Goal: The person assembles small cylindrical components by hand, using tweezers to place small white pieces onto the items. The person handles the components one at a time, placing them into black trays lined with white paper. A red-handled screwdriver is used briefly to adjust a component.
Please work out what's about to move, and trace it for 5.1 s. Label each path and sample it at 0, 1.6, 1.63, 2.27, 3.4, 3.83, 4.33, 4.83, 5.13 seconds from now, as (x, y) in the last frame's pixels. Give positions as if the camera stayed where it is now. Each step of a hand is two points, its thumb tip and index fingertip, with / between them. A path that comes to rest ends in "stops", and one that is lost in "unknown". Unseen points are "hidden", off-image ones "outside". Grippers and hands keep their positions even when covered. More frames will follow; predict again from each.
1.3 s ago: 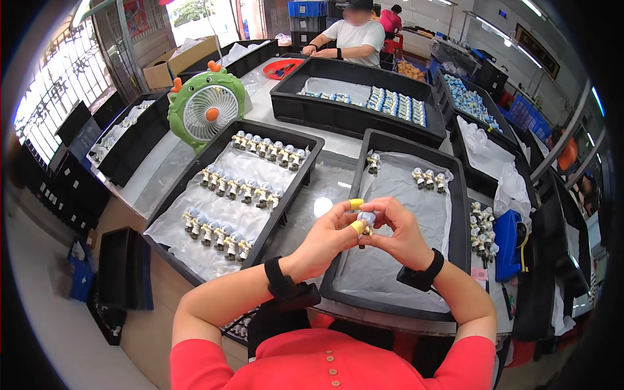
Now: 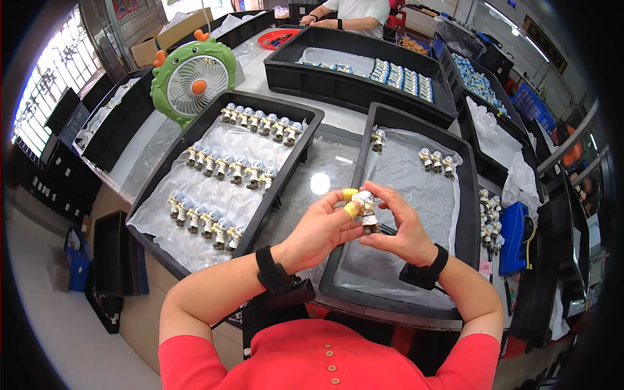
white figurine with pale blue hair: (367, 212) (370, 212) (371, 212) (364, 220) (365, 226) (364, 221) (363, 217) (347, 179) (185, 160)
left hand: (354, 204)/(359, 194) (353, 202)/(363, 194) (354, 203)/(363, 195) (377, 230)/(384, 207) (351, 197)/(383, 207) (347, 194)/(379, 202) (345, 191)/(380, 201) (350, 173)/(354, 166) (193, 167)/(188, 153)
right hand: (363, 243)/(368, 185) (365, 241)/(383, 176) (365, 241)/(382, 177) (357, 247)/(373, 191) (356, 260)/(368, 201) (356, 257)/(368, 196) (361, 251)/(369, 192) (379, 233)/(387, 176) (385, 227)/(392, 173)

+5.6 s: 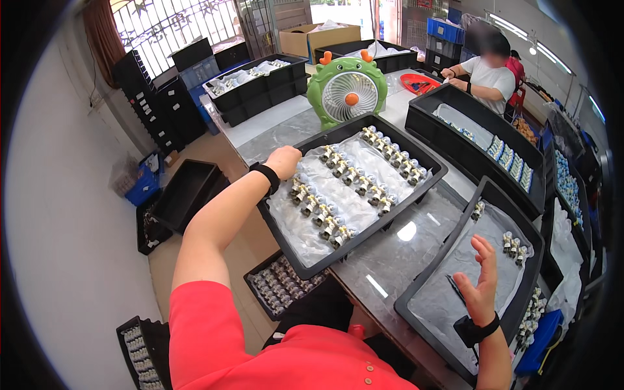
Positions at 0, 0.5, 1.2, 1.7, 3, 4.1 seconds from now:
white figurine with pale blue hair: (304, 168) (287, 180) hidden hidden hidden (290, 174)
left hand: (291, 166)/(295, 163) (288, 167)/(296, 160) (295, 179)/(302, 171) (299, 178)/(297, 173) (299, 195)/(304, 185) (401, 276)/(418, 268)
right hand: (457, 277)/(475, 242) (459, 273)/(471, 243) (455, 273)/(462, 252) (453, 275)/(458, 255) (446, 283)/(447, 266) (446, 283)/(449, 268)

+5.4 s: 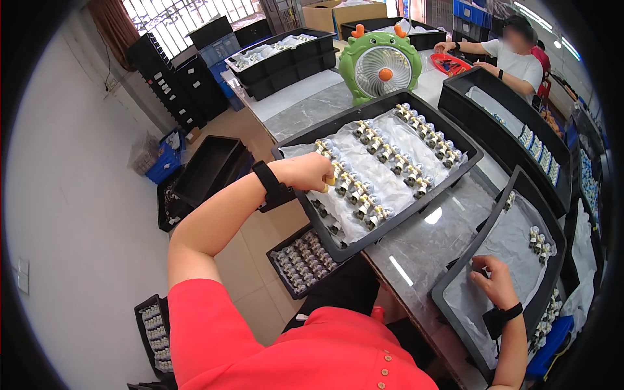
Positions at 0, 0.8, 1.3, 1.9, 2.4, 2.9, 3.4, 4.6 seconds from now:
white figurine with pale blue hair: (534, 237) (534, 237) (534, 237) (532, 232) (530, 222) (494, 244) stops
left hand: (322, 190)/(327, 184) (326, 220)/(319, 208) (372, 224)/(367, 209) (476, 275)/(482, 273) (477, 273)/(486, 267) (480, 250)/(489, 230) (479, 250)/(489, 232) (482, 242)/(489, 237)
right hand: (474, 276)/(476, 262) (474, 276)/(476, 262) (472, 276)/(473, 263) (524, 246)/(528, 232) (525, 233)/(530, 221) (476, 262)/(492, 236) (475, 263)/(495, 236) (468, 269)/(494, 232)

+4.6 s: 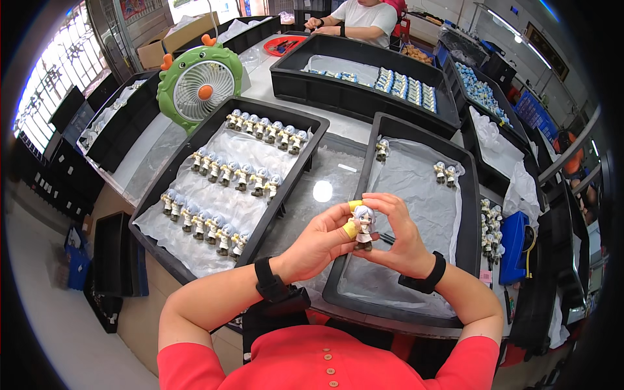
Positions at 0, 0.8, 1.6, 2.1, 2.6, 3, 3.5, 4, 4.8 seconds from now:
white figurine with pale blue hair: (364, 227) (365, 227) (366, 234) (360, 231) (361, 230) (363, 229) (364, 229) (369, 233) (376, 242)
left hand: (356, 221)/(367, 207) (353, 217)/(367, 209) (369, 234)/(381, 223) (353, 213)/(378, 212) (350, 211)/(374, 208) (350, 212)/(375, 208) (347, 209)/(371, 206) (340, 205)/(368, 212) (341, 208)/(363, 214)
right hand: (359, 250)/(366, 203) (359, 255)/(367, 203) (355, 256)/(366, 200) (354, 260)/(378, 187) (357, 256)/(374, 191) (358, 255)/(370, 190) (379, 225)/(391, 177) (450, 228)/(450, 224) (455, 263)/(456, 258)

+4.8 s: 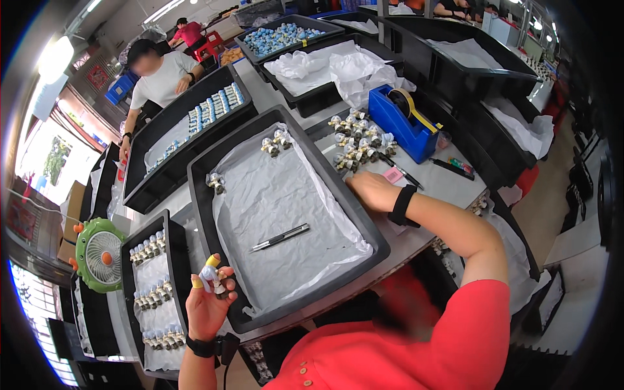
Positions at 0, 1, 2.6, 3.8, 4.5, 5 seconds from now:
white figurine with pale blue hair: (212, 280) (222, 281) (228, 281) stops
left hand: (190, 273)/(216, 256) (197, 273)/(229, 256) (208, 271)/(236, 258) (207, 273)/(233, 256) (209, 269)/(230, 256) (211, 269)/(231, 256)
right hand: (356, 194)/(354, 189) (346, 170)/(346, 174) (227, 266)/(220, 263) (228, 268)/(219, 266) (221, 255)/(215, 253) (220, 261)/(215, 260)

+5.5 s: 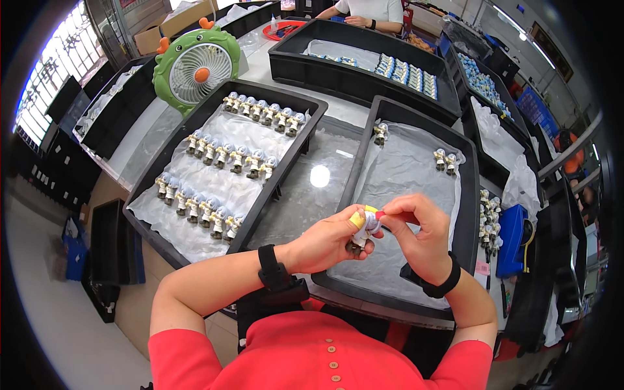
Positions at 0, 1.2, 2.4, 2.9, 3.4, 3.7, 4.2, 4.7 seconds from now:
white figurine with pale blue hair: (364, 232) (364, 234) (367, 234) (370, 230) (362, 223) (359, 217) (359, 214) (366, 207)
left hand: (363, 210)/(381, 216) (364, 212)/(384, 217) (362, 209)/(389, 219) (364, 212)/(387, 208) (357, 207)/(382, 203) (351, 193)/(379, 196) (350, 195)/(375, 192) (363, 211)/(370, 184)
right hand: (385, 216)/(388, 212) (382, 218)/(387, 215) (474, 190)/(476, 190) (489, 207)/(486, 209) (376, 198)/(360, 190) (389, 197)/(378, 195) (383, 207)/(382, 187) (369, 218)/(377, 192)

